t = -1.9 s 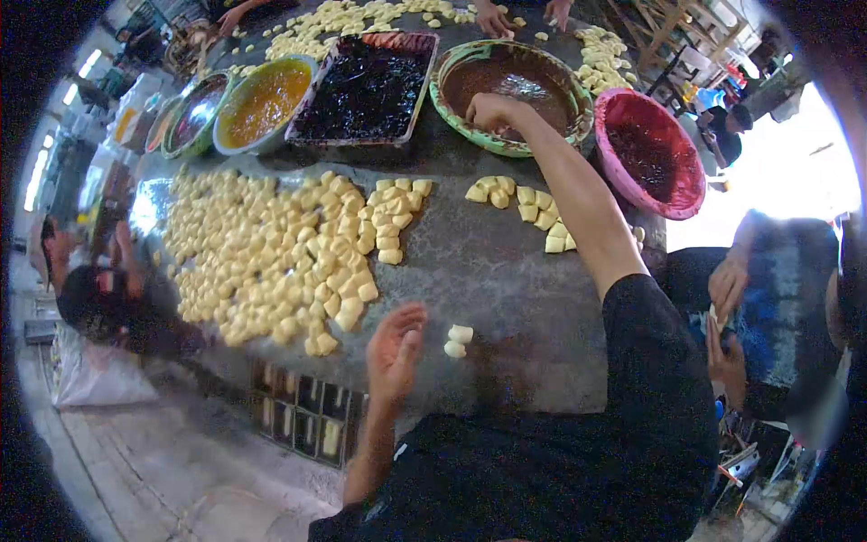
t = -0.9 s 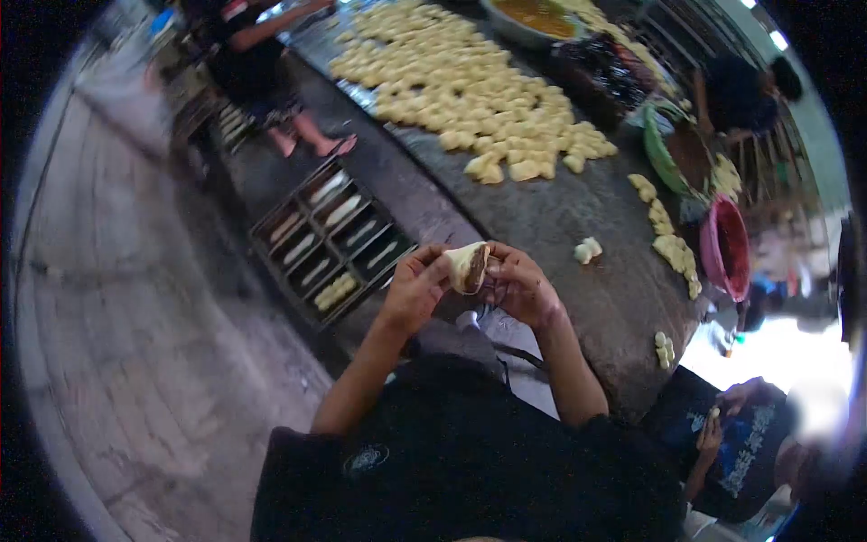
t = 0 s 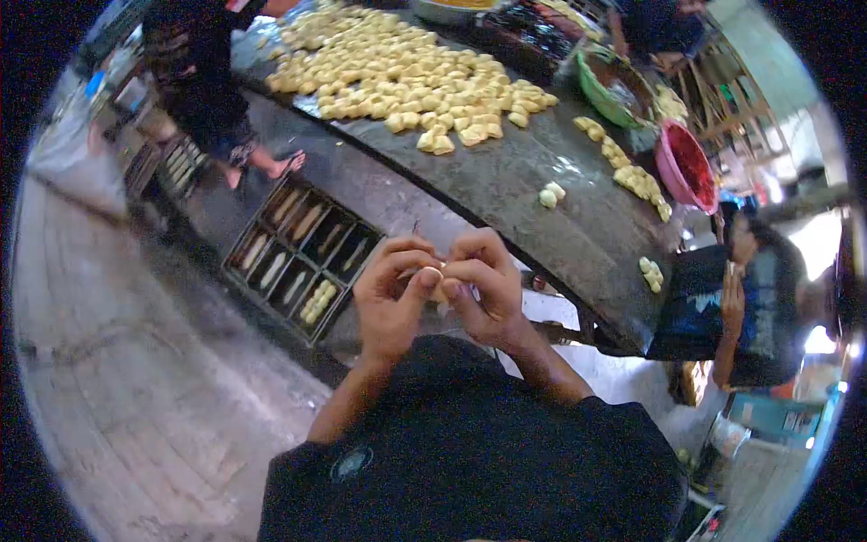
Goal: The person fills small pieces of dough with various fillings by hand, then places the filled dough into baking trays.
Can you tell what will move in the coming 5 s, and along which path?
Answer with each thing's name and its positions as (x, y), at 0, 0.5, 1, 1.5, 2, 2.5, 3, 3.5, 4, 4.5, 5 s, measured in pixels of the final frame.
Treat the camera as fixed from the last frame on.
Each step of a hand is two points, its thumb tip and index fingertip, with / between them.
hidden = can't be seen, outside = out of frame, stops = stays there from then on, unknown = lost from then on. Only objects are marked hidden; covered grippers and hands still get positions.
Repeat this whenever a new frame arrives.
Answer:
small dough piece: (439, 282) (506, 246) (558, 233) (569, 210) stops
small dough piece: (519, 119) (519, 119) (519, 119) (519, 119) (525, 113) (557, 150) (626, 161) (632, 149) (611, 86) (609, 80) (463, 180)
left hand: (429, 265)/(426, 255) (523, 226)/(532, 208) (580, 205)/(582, 199) (536, 129)/(528, 123) (479, 115)/(483, 115) (548, 157)/(549, 155) (564, 153)/(555, 131) (664, 157)/(669, 148) (603, 122)/(577, 114) (566, 122)/(557, 119) (436, 175)/(448, 173)
right hand: (435, 288)/(448, 277) (535, 217)/(537, 214) (596, 206)/(596, 196) (590, 202)/(593, 191) (528, 111)/(533, 105) (573, 132)/(572, 128) (630, 157)/(639, 155) (670, 162)/(646, 148) (614, 87)/(611, 84) (615, 84)/(608, 81) (482, 193)/(472, 165)

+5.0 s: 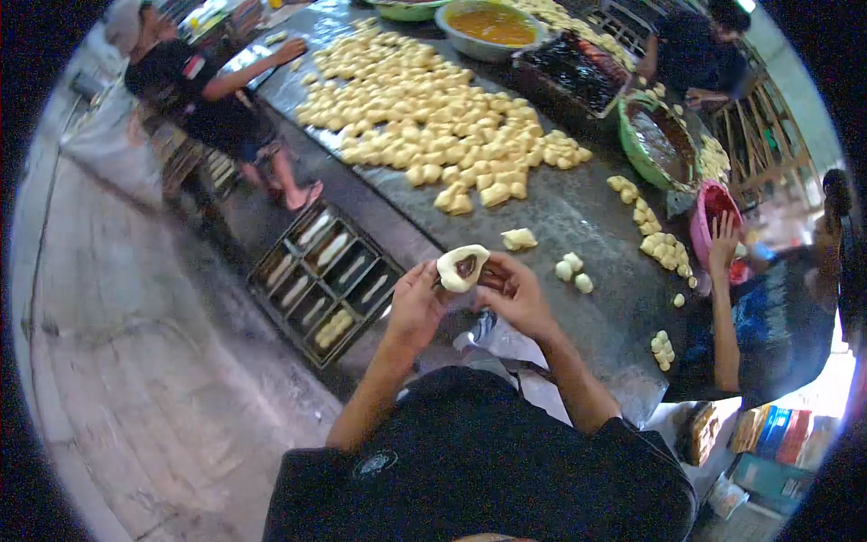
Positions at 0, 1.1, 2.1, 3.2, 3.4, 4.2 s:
small dough piece: (462, 267) (365, 410) (620, 277) (585, 276) stops
small dough piece: (519, 240) (519, 240) (519, 240) (517, 241) (563, 252) (613, 240)
left hand: (433, 262)/(447, 260) (358, 443)/(353, 441) (589, 287)/(597, 258) (517, 239)/(526, 219) (515, 246)/(522, 232) (641, 210)/(643, 193)
right hand: (476, 288)/(472, 253) (366, 397)/(365, 388) (619, 288)/(626, 273) (528, 241)/(534, 230) (575, 252)/(584, 245) (622, 239)/(622, 235)

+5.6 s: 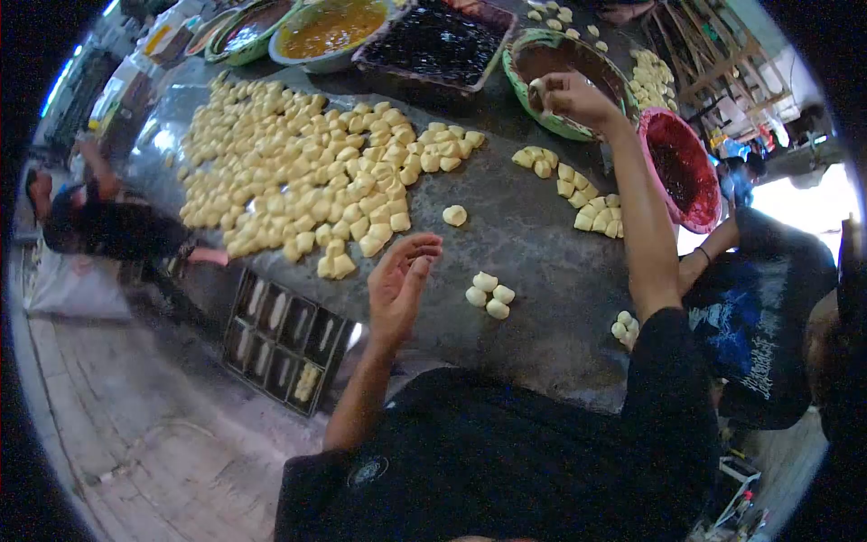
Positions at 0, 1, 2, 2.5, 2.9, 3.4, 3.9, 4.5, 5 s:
small dough piece: (538, 89) (260, 472) (327, 447) (505, 357) (518, 328) stops
small dough piece: (455, 215) (455, 215) (455, 215) (455, 215) (455, 215) (496, 205) (562, 191) (556, 100) (351, 394)
left hand: (425, 259)/(430, 234) (256, 485)/(252, 480) (318, 448)/(310, 434) (471, 375)/(481, 335) (436, 257)/(440, 250) (523, 254)/(516, 226) (558, 272)/(519, 154) (434, 291)/(432, 258) (333, 399)/(340, 385)
right hand: (544, 103)/(530, 94) (245, 468)/(258, 466) (310, 474)/(312, 461) (509, 366)/(508, 351) (504, 243)/(509, 231) (483, 267)/(474, 252) (580, 211)/(563, 193) (558, 98)/(545, 92) (357, 410)/(342, 390)

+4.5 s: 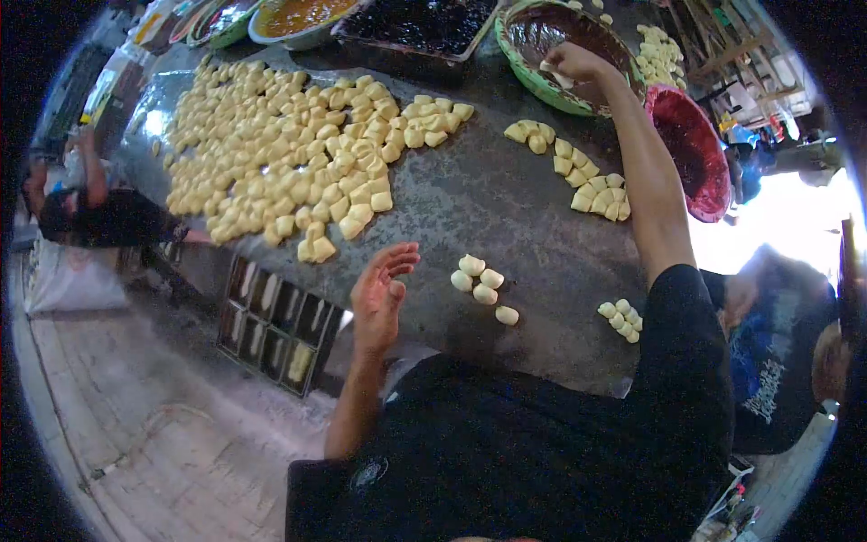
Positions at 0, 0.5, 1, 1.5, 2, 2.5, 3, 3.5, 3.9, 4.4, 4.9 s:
small dough piece: (553, 70) (333, 375) (293, 495) (305, 527) outside (318, 529) (339, 470) (524, 303) (515, 301) (515, 291) (515, 291)
small dough piece: hidden hidden hidden hidden hidden hidden hidden (381, 202) (381, 202) (381, 202) (389, 242)
left hand: (401, 283)/(405, 244) (309, 390)/(316, 376) (278, 510)/(280, 504) outside/(286, 541) outside outside (318, 481)/(313, 476) (462, 338)/(467, 312) (420, 260)/(428, 249) (275, 215)/(286, 211) (297, 226)/(305, 215)
right hand: (555, 68)/(541, 62) (329, 404)/(315, 383) (303, 509)/(287, 509) (311, 537)/(301, 531) outside (294, 534)/(299, 528) (334, 490)/(337, 484) (524, 317)/(528, 303) (507, 321)/(512, 283) (422, 273)/(428, 248) (374, 250)/(371, 234)

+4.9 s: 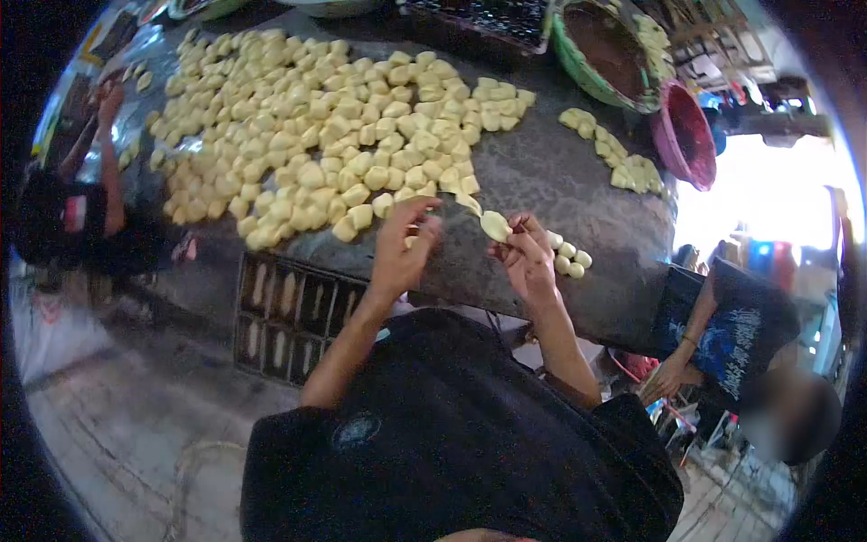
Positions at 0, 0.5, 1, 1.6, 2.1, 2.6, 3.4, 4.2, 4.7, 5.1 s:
small dough piece: (494, 226) (531, 248) (615, 334) (595, 59) (606, 71) (559, 236) (591, 318) (624, 274) (597, 274) (596, 271)
left hand: (433, 218)/(435, 205) (518, 208)/(535, 215) (668, 346)/(687, 326) (635, 262)/(610, 212) (597, 219)/(586, 200) (557, 221)/(569, 225) (613, 327)/(617, 313) (636, 279)/(636, 265) (614, 279)/(613, 254) (540, 252)/(539, 245)
right hand: (510, 237)/(502, 221) (547, 255)/(547, 241) (635, 302)/(613, 271) (609, 68)/(602, 57) (627, 86)/(615, 79) (582, 266)/(587, 230) (621, 343)/(625, 334) (658, 288)/(653, 288) (612, 286)/(612, 271) (596, 250)/(597, 238)

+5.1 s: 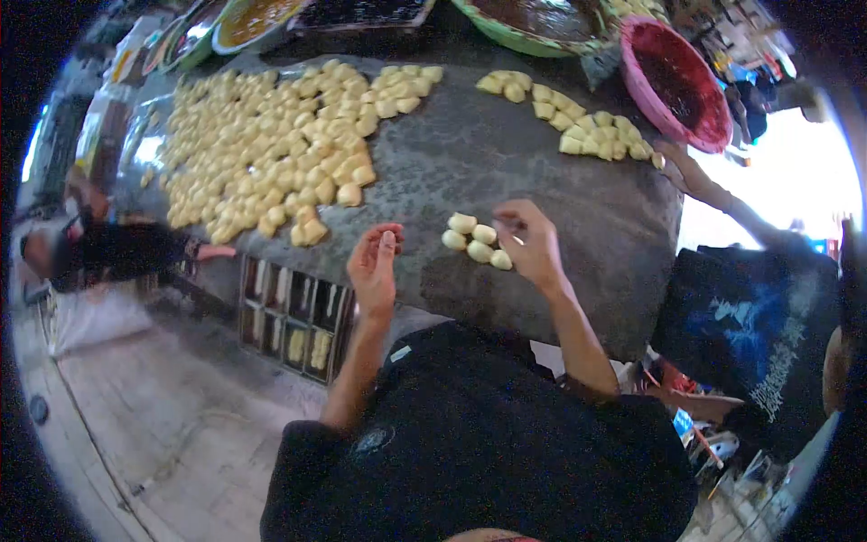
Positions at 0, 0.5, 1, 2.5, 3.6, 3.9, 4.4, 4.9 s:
small dough piece: (349, 195) (338, 178) hidden (398, 155) (314, 463) (332, 449) (423, 362) (542, 258)
left hand: (387, 234)/(395, 227) (274, 260)/(279, 249) (299, 334)/(316, 282) (362, 240)/(364, 214) (298, 481)/(292, 475) (322, 483)/(312, 480) (410, 381)/(410, 371) (507, 284)/(495, 229)
right hand: (496, 229)/(497, 214) (330, 200)/(328, 181) (305, 293)/(311, 264) (406, 165)/(387, 155) (303, 490)/(298, 486) (318, 470)/(317, 456) (421, 384)/(423, 374) (544, 307)/(547, 287)

